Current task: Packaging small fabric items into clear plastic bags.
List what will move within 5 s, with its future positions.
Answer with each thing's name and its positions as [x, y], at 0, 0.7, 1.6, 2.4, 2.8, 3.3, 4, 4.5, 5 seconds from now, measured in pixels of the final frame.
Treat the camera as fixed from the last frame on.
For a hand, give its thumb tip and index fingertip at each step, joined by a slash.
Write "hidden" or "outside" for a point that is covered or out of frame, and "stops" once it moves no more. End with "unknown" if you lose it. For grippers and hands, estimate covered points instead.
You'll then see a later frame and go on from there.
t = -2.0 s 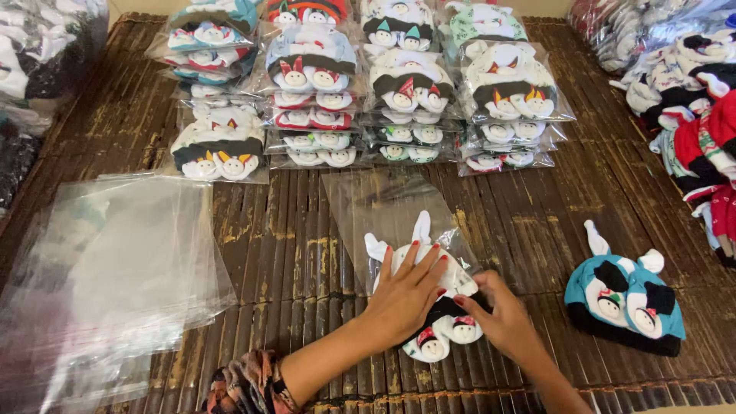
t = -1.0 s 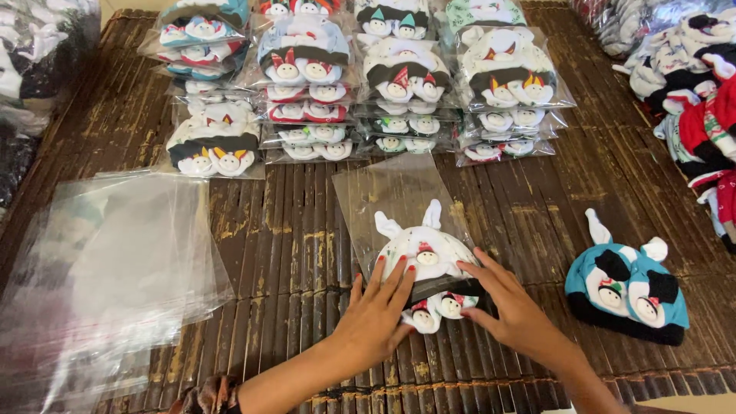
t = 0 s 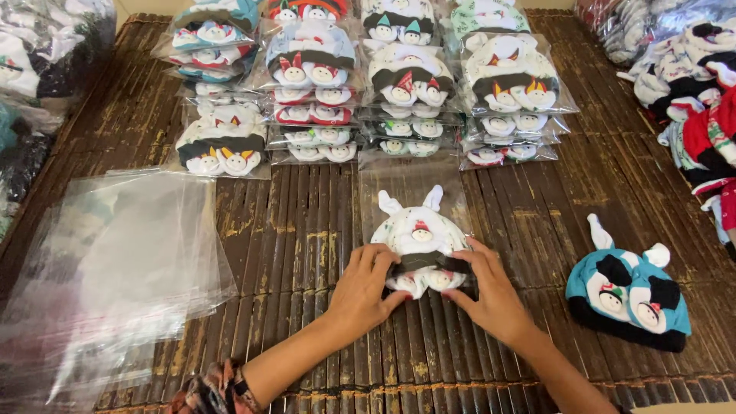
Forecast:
white baby hat with tucked-in booties: [422, 247] [423, 252] [422, 255] [420, 253] [418, 250] [415, 251] [413, 247] [415, 257] [403, 219]
clear plastic bag: [416, 224] [418, 234] [415, 237] [415, 234] [416, 234] [415, 236] stops
left hand: [406, 293]/[395, 258] [406, 297]/[411, 265] [395, 292]/[405, 242] [395, 297]/[405, 243] [388, 298]/[406, 244] [389, 291]/[398, 244] [405, 292]/[413, 257] [409, 319]/[434, 287] [413, 313]/[435, 281]
right hand: [448, 294]/[456, 255] [475, 290]/[468, 274] [449, 308]/[453, 281] [437, 310]/[443, 266] [409, 309]/[407, 284] [408, 328]/[408, 287] [409, 326]/[418, 279] [420, 321]/[419, 275] [390, 260]/[393, 229]

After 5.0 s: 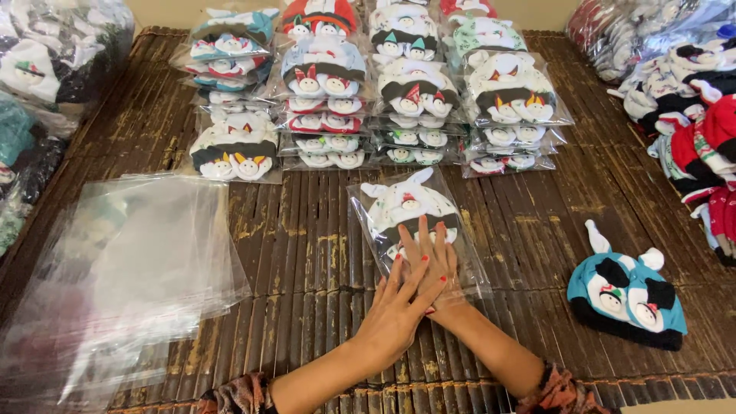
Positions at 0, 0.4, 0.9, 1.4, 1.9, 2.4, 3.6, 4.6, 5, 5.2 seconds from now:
white baby hat with tucked-in booties: [412, 221] [412, 220] [413, 217] [410, 218] [412, 217] [412, 222] [325, 188] [241, 139] [231, 130] [231, 130]
clear plastic bag: [417, 239] [419, 239] [418, 242] [413, 246] [414, 239] [411, 225] [327, 191] [242, 141] [230, 132] [230, 132]
left hand: [419, 313]/[442, 282] [439, 328]/[439, 290] [382, 273]/[364, 240] [365, 266]/[353, 248] [368, 269]/[366, 267] [354, 262]/[358, 258] [278, 209]/[271, 181] [204, 143]/[185, 115] [200, 121]/[180, 92] [258, 125]/[253, 102]
right hand: [397, 262]/[400, 231] [434, 338]/[432, 286] [482, 239]/[479, 244] [477, 251]/[474, 256] [475, 249]/[471, 253] [468, 269]/[461, 270] [437, 277]/[434, 253] [441, 270]/[434, 267] [434, 262]/[425, 256] [495, 286]/[487, 263]

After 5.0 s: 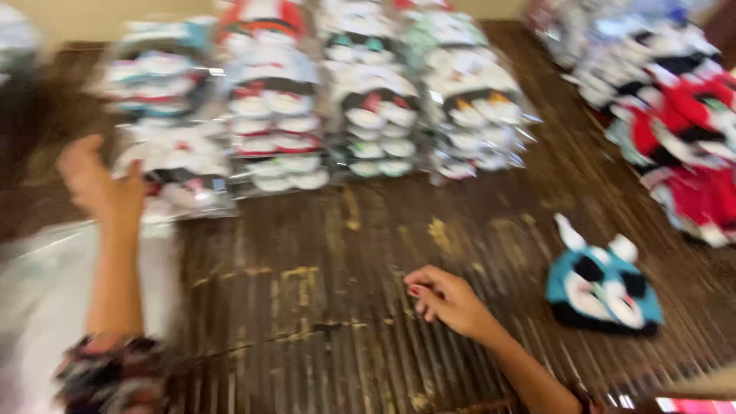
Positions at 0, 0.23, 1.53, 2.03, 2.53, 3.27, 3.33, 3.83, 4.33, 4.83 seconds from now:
turquoise baby hat with white ears: [605, 287] [605, 287] [401, 291] [400, 293] [399, 293] [400, 289] [399, 289] [404, 280] [400, 278] [411, 277]
turquoise snowman baby bootie: [587, 287] [587, 287] [380, 291] [385, 299] [388, 293] [429, 252] [429, 251] [433, 263] [429, 268] [396, 302]
turquoise snowman baby bootie: [627, 299] [627, 299] [421, 296] [423, 296] [456, 274] [466, 279] stops
left hand: [135, 169]/[104, 140] [204, 173]/[193, 150] [377, 296]/[370, 266] [382, 293]/[378, 282] [381, 285]/[372, 250] [387, 337]/[389, 313] [386, 327]/[387, 314] [372, 311]/[371, 305] [357, 308]/[366, 299] [383, 287]/[384, 281]
right hand: [420, 292]/[410, 284] [487, 312]/[475, 287] [436, 267]/[423, 257] [419, 286]/[424, 264] [446, 260]/[452, 240] [444, 253]/[436, 258] [444, 253]/[437, 256] [444, 272]/[444, 258] [444, 289]/[435, 270] [412, 330]/[395, 317]

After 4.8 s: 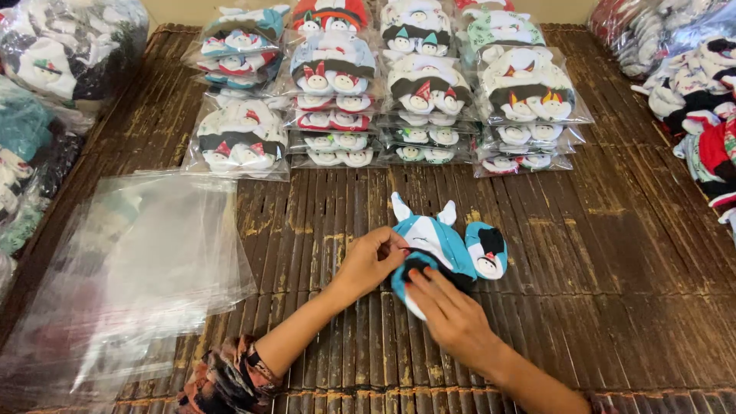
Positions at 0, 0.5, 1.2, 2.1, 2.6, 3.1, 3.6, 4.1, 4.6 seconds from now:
turquoise snowman baby bootie: [416, 285] [410, 291] [401, 289] [399, 288] [400, 296] [402, 292] [397, 296] [406, 298] [406, 298]
left hand: [402, 256]/[404, 251] [398, 280]/[403, 274] [395, 269]/[406, 256] [383, 262]/[402, 253] [393, 264]/[403, 260] [389, 282]/[402, 268] [379, 277]/[400, 274] [389, 266]/[397, 263] [424, 285]/[432, 275]
right hand: [425, 302]/[410, 285] [400, 314]/[402, 289] [416, 309]/[406, 288] [412, 304]/[407, 291] [429, 305]/[421, 294] [416, 290]/[420, 281] [418, 303]/[417, 299] [500, 256]/[488, 250] [493, 262]/[484, 245]

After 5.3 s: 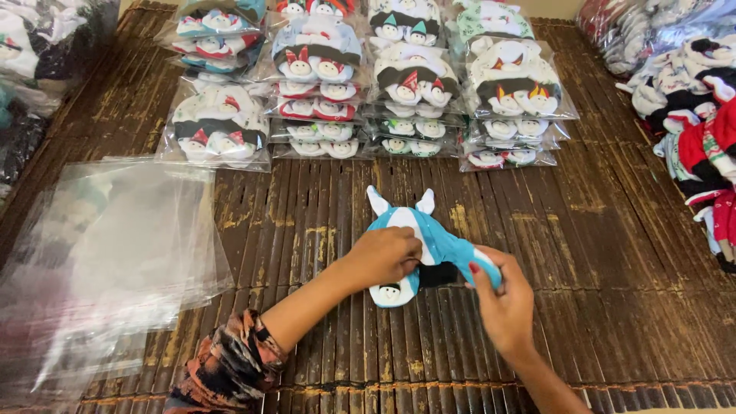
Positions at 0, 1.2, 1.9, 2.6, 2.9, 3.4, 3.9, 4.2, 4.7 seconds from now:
turquoise snowman baby bootie: [391, 292] [391, 292] [391, 292] [391, 292] [386, 276] stops
turquoise snowman baby bootie: [474, 262] [434, 282] [431, 284] [427, 280] [426, 280] [423, 279] [430, 276] stops
left hand: [409, 262]/[412, 256] [410, 268]/[428, 257] [396, 269]/[425, 262] [381, 269]/[386, 252] [378, 259]/[384, 250] [376, 266]/[382, 260] [398, 272]/[393, 260] [388, 261]/[386, 257] [383, 255]/[391, 248]
right hand: [474, 274]/[476, 251] [465, 287]/[457, 279] [435, 288]/[435, 282] [444, 267]/[449, 262] [400, 272]/[398, 268] [402, 274]/[404, 273] [449, 259]/[438, 255] [436, 271]/[435, 268] [435, 260]/[435, 252]

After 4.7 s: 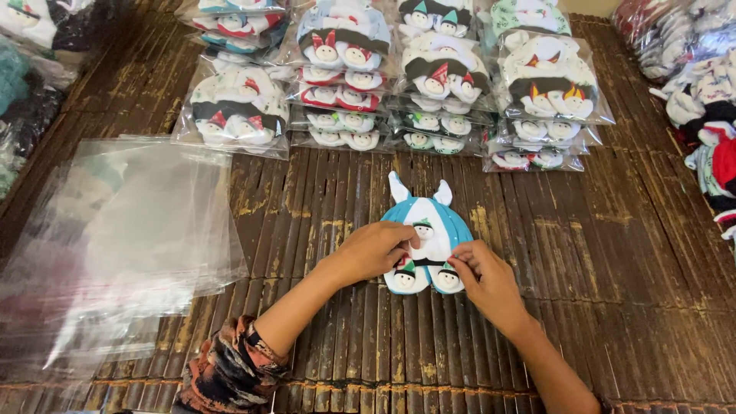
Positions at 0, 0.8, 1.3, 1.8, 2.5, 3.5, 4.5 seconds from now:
turquoise baby hat with white ears: [425, 233] [423, 239] [423, 239] [423, 239] [420, 236] [489, 285] [450, 278]
turquoise snowman baby bootie: [405, 278] [405, 278] [405, 278] [405, 278] [403, 278] [487, 327] [447, 331]
turquoise snowman baby bootie: [447, 277] [447, 278] [447, 280] [447, 282] [446, 279] [546, 331] [496, 298]
clear plastic bag: hidden [168, 230] [303, 240] [373, 219] [368, 195] [387, 209] [394, 211]
left hand: [401, 254]/[410, 248] [160, 235]/[163, 232] [353, 218]/[352, 194] [403, 285]/[419, 236] [366, 199]/[368, 199] [422, 253]/[434, 241] [437, 233]/[446, 217]
right hand: [454, 262]/[454, 255] [467, 263]/[463, 254] [398, 289]/[396, 244] [433, 247]/[436, 257] [442, 241]/[457, 237] [534, 302]/[532, 266] [420, 288]/[420, 263]

